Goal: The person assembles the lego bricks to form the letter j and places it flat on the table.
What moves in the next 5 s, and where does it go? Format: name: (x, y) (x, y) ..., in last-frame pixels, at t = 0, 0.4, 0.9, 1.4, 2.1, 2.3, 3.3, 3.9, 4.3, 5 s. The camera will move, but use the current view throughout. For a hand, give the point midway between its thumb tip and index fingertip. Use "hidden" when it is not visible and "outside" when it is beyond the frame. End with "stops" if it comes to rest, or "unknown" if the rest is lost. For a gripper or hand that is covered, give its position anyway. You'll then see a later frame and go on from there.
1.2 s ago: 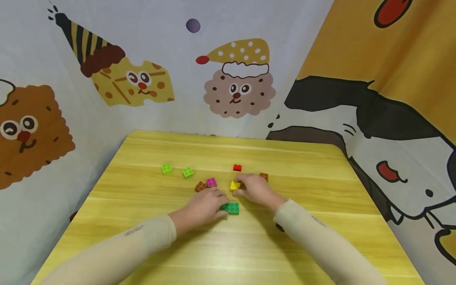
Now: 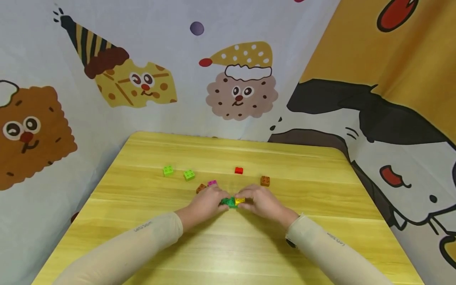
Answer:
brown square brick: (201, 188) (201, 188) (202, 188) (203, 189) (216, 193) (221, 198) (221, 200) (222, 200) (222, 201) (223, 203)
left hand: (231, 206) (231, 205) (219, 198) (206, 191) (220, 196) (224, 200) (226, 201) (226, 202) (227, 202) (230, 206)
right hand: (238, 204) (237, 202) (257, 183) (269, 183) (263, 187) (261, 189) (255, 193) (268, 181) stops

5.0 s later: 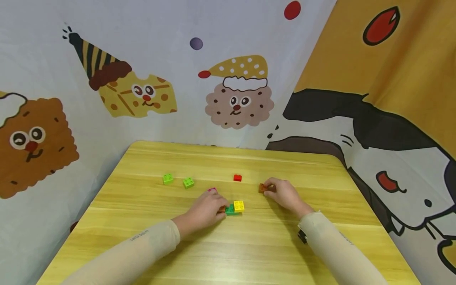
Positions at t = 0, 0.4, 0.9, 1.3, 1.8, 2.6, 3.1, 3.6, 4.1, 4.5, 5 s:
brown square brick: (262, 188) (251, 192) (241, 198) (239, 202) stops
right hand: (265, 190) (255, 194) (244, 201) (242, 203) (239, 201) (238, 201) (237, 202) (237, 202) (244, 191) (247, 188) (229, 185)

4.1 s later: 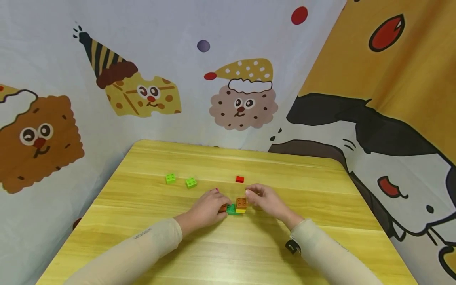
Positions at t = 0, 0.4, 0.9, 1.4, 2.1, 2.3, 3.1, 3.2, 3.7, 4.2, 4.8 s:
magenta square brick: (216, 190) (216, 190) (216, 190) (218, 191) (256, 193) (257, 192) (247, 190) (246, 190) (243, 190) (240, 194) (239, 194)
right hand: (247, 192) (249, 189) (232, 186) (220, 189) (258, 196) (259, 194) (249, 190) (248, 189) (243, 190) (240, 195) (238, 196)

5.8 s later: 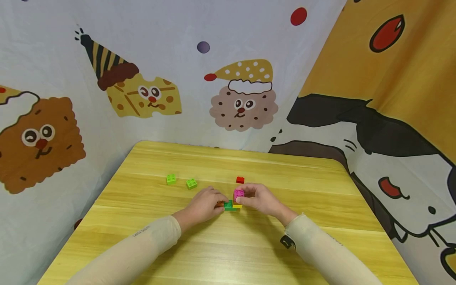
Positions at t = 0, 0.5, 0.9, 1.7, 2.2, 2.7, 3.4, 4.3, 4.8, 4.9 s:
lime green square brick: (191, 184) (191, 184) (191, 184) (192, 183) (193, 183) (221, 183) (238, 190) stops
left hand: (227, 207) (227, 207) (227, 207) (206, 183) (196, 184) (225, 185) (243, 193) stops

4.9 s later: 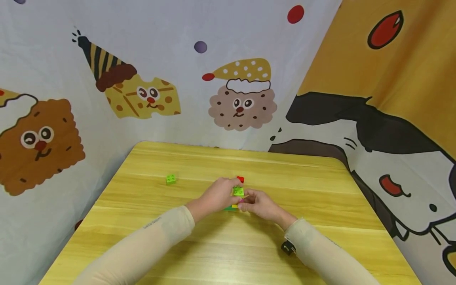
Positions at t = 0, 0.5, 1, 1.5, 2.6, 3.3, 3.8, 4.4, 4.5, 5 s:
lime green square brick: (171, 179) (171, 179) (171, 179) (171, 179) (171, 179) (171, 179) (171, 179) (170, 178) (171, 178) (209, 177)
left hand: (244, 195) (242, 195) (238, 192) (238, 193) (237, 194) (238, 192) (208, 185) (174, 179) (173, 179) (212, 179)
right hand: (239, 203) (241, 190) (239, 191) (239, 191) (238, 192) (238, 190) (244, 190) (244, 198) stops

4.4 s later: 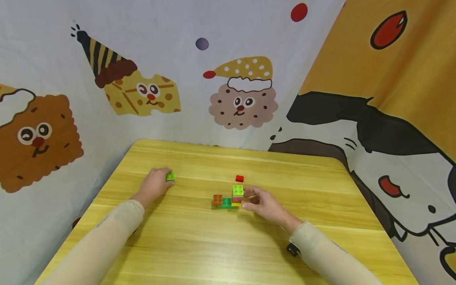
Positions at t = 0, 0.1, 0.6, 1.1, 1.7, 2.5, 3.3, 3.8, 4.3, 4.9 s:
lime green square brick: (170, 177) (170, 176) (209, 176) (237, 185) (239, 186) (239, 187) (238, 187) (237, 187) (238, 187) (237, 179)
left hand: (173, 177) (173, 178) (211, 178) (240, 188) (243, 190) (242, 190) (233, 189) (218, 198) (219, 203) (222, 203)
right hand: (244, 197) (244, 198) (240, 198) (238, 197) (240, 193) (239, 193) (240, 193) (240, 191) (238, 192) (239, 183)

